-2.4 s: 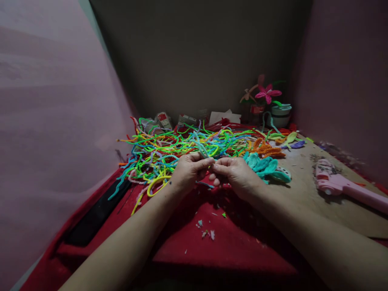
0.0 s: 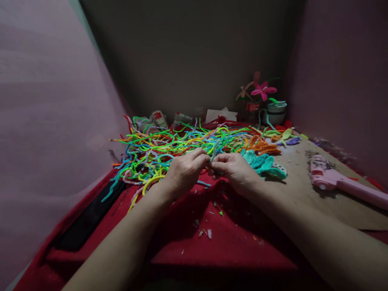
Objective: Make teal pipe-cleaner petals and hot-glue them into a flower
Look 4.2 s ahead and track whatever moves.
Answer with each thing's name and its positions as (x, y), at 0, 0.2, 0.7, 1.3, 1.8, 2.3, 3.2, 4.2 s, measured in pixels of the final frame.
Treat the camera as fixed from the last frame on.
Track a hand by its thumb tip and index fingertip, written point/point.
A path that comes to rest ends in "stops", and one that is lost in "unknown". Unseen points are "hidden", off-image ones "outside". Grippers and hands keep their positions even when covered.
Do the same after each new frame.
teal pipe-cleaner petal: (213, 155) (209, 155) (205, 158) (204, 154) (207, 160) (211, 168) (211, 161) (212, 158)
left hand: (206, 166)/(210, 168) (203, 169)/(204, 174) (206, 157)/(206, 155) (207, 161)/(202, 167) (207, 165)/(205, 172) (208, 163)/(207, 171) (215, 167)/(209, 169) (215, 169)/(211, 171)
right hand: (211, 167)/(213, 171) (211, 168)/(211, 176) (210, 159)/(209, 164) (208, 164)/(206, 169) (210, 162)/(203, 159) (209, 170)/(210, 174) (211, 163)/(217, 168) (212, 164)/(214, 163)

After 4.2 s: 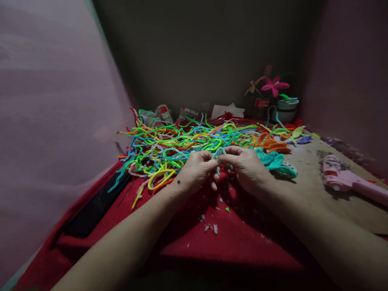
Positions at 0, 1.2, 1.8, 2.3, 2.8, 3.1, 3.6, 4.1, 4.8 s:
left hand: (222, 165)/(218, 166) (223, 156)/(221, 159) (221, 153)/(219, 163) (224, 163)/(214, 161) (227, 166)/(221, 162) (221, 157)/(219, 161) (217, 157)/(215, 158) (218, 161)/(217, 157) (215, 161)/(213, 159)
right hand: (220, 159)/(221, 158) (223, 151)/(228, 156) (220, 153)/(224, 158) (219, 154)/(224, 160) (222, 150)/(228, 156) (222, 150)/(224, 155) (220, 152)/(227, 153) (223, 154)/(224, 161) (220, 155)/(221, 161)

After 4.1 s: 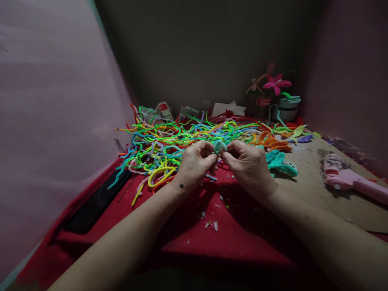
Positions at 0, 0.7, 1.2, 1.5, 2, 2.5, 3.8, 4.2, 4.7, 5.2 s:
left hand: (218, 158)/(218, 154) (216, 159)/(214, 157) (221, 161)/(222, 158) (223, 159)/(225, 159) (219, 170)/(220, 170) (225, 162)/(222, 166) (217, 153)/(216, 159) (216, 154)/(216, 160) (218, 155)/(215, 161) (220, 157)/(215, 161)
right hand: (224, 152)/(225, 158) (221, 153)/(222, 159) (217, 154)/(227, 161) (219, 151)/(226, 152) (221, 149)/(226, 154) (221, 149)/(227, 154) (219, 151)/(218, 151) (218, 152)/(215, 152) (219, 152)/(220, 154) (219, 152)/(222, 155)

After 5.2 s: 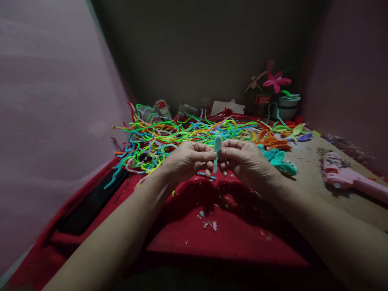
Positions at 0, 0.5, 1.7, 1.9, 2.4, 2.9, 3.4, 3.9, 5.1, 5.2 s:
teal pipe-cleaner petal: (218, 145) (218, 145) (219, 157) (214, 156) (220, 146) (223, 149) (225, 147) stops
left hand: (219, 156)/(214, 160) (219, 156)/(217, 153) (218, 153)/(215, 160) (207, 137)/(208, 145) (222, 156)/(215, 166) (215, 159)/(215, 165) (215, 155)/(217, 156) (219, 153)/(218, 159) (220, 153)/(216, 169) (220, 154)/(215, 168)
right hand: (218, 151)/(221, 154) (218, 150)/(219, 151) (215, 165)/(223, 171) (213, 162)/(223, 169) (219, 152)/(224, 162) (216, 155)/(222, 162) (219, 154)/(224, 160) (219, 151)/(220, 156) stops

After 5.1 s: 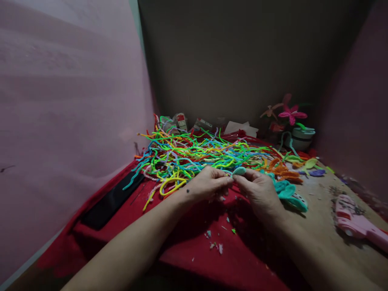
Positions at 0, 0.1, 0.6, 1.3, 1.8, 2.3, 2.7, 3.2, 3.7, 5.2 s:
teal pipe-cleaner petal: (239, 171) (240, 171) (241, 177) (240, 176) (241, 175) (238, 175) (237, 172) (274, 180) hidden hidden
left hand: (235, 179)/(229, 192) (234, 179)/(228, 191) (230, 188)/(229, 190) (230, 186)/(230, 190) (233, 182)/(228, 188) (234, 183)/(229, 187) (232, 181)/(230, 186) (268, 185)/(263, 191) (275, 200)/(272, 204) (134, 172)/(129, 172)
right hand: (233, 176)/(234, 180) (233, 176)/(235, 180) (231, 177)/(243, 188) (229, 178)/(234, 183) (234, 175)/(236, 183) (245, 167)/(243, 175) (233, 197)/(229, 204) (232, 240)/(239, 247) (236, 239)/(242, 255) (231, 242)/(240, 260)

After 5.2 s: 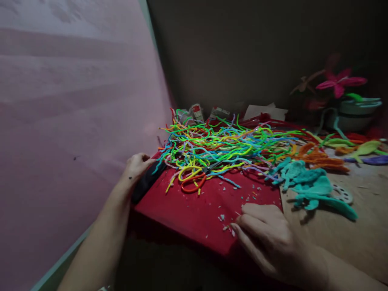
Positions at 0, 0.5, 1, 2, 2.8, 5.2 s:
bunch of teal pipe-cleaner petals: (309, 186) (309, 186) (309, 186) (314, 179) (287, 168) (293, 165)
right hand: (240, 225)/(249, 242) (241, 220)/(250, 236) (238, 219)/(247, 233) (360, 134)/(350, 146) (297, 172)/(293, 159) (292, 195)/(284, 200)

